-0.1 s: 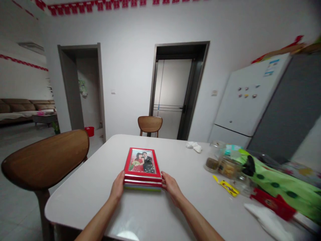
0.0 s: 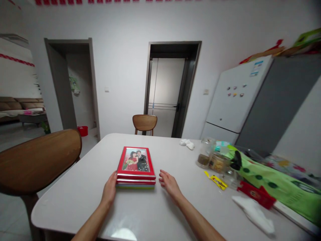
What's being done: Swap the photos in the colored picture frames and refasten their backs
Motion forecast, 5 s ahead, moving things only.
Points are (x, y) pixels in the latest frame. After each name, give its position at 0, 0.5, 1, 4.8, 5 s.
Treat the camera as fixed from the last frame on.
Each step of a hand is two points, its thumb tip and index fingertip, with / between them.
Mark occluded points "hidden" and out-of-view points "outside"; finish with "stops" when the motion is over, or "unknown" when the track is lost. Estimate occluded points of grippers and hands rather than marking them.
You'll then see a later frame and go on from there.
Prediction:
left hand: (118, 173)/(120, 171) (142, 164)/(139, 164) (129, 144)/(134, 164) (127, 210)/(124, 217) (116, 191)/(120, 218)
right hand: (161, 173)/(157, 172) (141, 165)/(138, 169) (147, 146)/(145, 165) unknown

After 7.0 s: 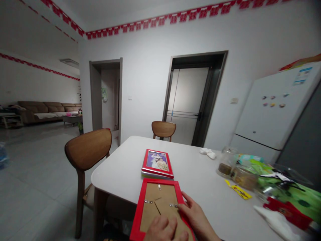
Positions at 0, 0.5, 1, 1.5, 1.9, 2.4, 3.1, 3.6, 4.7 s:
red picture frame: (162, 208) (164, 207) (163, 207) (163, 200) (163, 200) (163, 200) (163, 200) (163, 200) (166, 200)
brown frame backing board: (161, 208) (164, 206) (163, 207) (160, 202) (160, 202) (160, 202) (163, 198) (157, 190) (122, 181)
left hand: (183, 234)/(186, 230) outside/(183, 229) (148, 206)/(146, 191) (147, 205)/(146, 191) (149, 196)/(148, 184) (149, 196)/(148, 184) (149, 196)/(148, 184) (149, 183)/(149, 182) (156, 217)/(161, 213)
right hand: (177, 202)/(176, 188) (182, 208)/(177, 198) (178, 200)/(174, 201) (161, 186)/(159, 186) (156, 187)/(154, 185) (155, 191)/(153, 189) (166, 204)/(163, 194) (162, 193)/(159, 184) (184, 201)/(183, 187)

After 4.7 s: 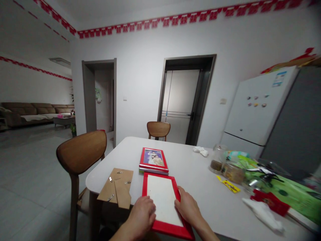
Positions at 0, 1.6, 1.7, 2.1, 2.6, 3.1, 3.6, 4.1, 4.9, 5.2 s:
red picture frame: (163, 199) (177, 203) (176, 204) stops
brown frame backing board: (117, 186) (117, 186) (117, 186) (117, 186) (117, 186) (117, 186) (117, 186) (117, 186) (130, 188) (132, 187)
photo of couple in red dress and dark suit: (162, 199) (158, 196) (157, 196) (154, 197) (158, 183) (185, 201) (175, 202) stops
left hand: (154, 217)/(158, 212) (149, 203)/(149, 190) (148, 209)/(150, 194) (144, 215)/(153, 200) (150, 189)/(152, 185) (166, 226)/(162, 202) outside/(168, 218) (155, 223)/(161, 205) (128, 207)/(132, 193) (121, 203)/(130, 187)
right hand: (180, 199)/(179, 186) (194, 197)/(194, 195) (193, 198)/(193, 198) (192, 200)/(192, 198) (169, 195)/(164, 195) (192, 193)/(185, 185) (183, 195)/(184, 195) (181, 198)/(183, 196) (137, 209)/(139, 193) (143, 199)/(141, 190)

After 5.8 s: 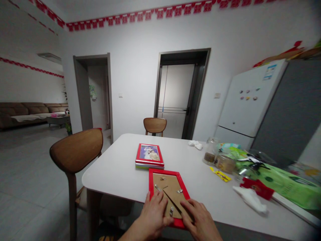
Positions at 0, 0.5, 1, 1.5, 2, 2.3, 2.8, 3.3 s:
red picture frame: (169, 193) (163, 191) stops
brown frame backing board: (169, 193) (163, 190) stops
left hand: (173, 221)/(170, 197) (159, 224)/(160, 207) (157, 221)/(157, 204) (157, 222)/(157, 201) (156, 223)/(156, 202) stops
right hand: (183, 213)/(180, 203) (172, 207)/(168, 201) (168, 224)/(162, 213) (170, 205)/(164, 195) (175, 191)/(172, 188) (175, 189)/(172, 190) (177, 191)/(173, 194) (172, 189)/(169, 186)

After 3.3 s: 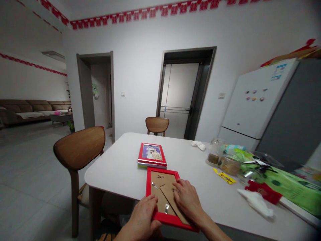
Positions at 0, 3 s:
red picture frame: (166, 193) (171, 184)
left hand: (158, 224)/(158, 201) (156, 187)/(149, 176)
right hand: (175, 189)/(172, 186) (184, 184)/(188, 176)

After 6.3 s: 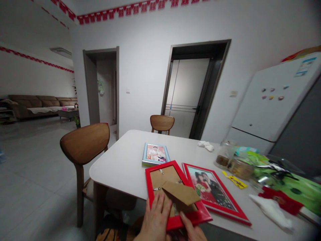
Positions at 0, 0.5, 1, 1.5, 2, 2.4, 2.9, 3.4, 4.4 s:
red picture frame: (173, 191) (165, 192) stops
left hand: (170, 238)/(170, 200) (157, 218)/(163, 202) (158, 231)/(155, 197) (155, 227)/(157, 209) (155, 229)/(155, 210) (155, 227)/(155, 210) (154, 227)/(157, 199) (154, 227)/(156, 209) (157, 228)/(158, 201)
right hand: (180, 213)/(178, 202) (188, 209)/(190, 201) (186, 199)/(183, 191) (176, 186)/(175, 188) (162, 177)/(161, 176) (161, 176)/(159, 172) (153, 184)/(152, 186) (166, 201)/(159, 196) (173, 197)/(165, 188)

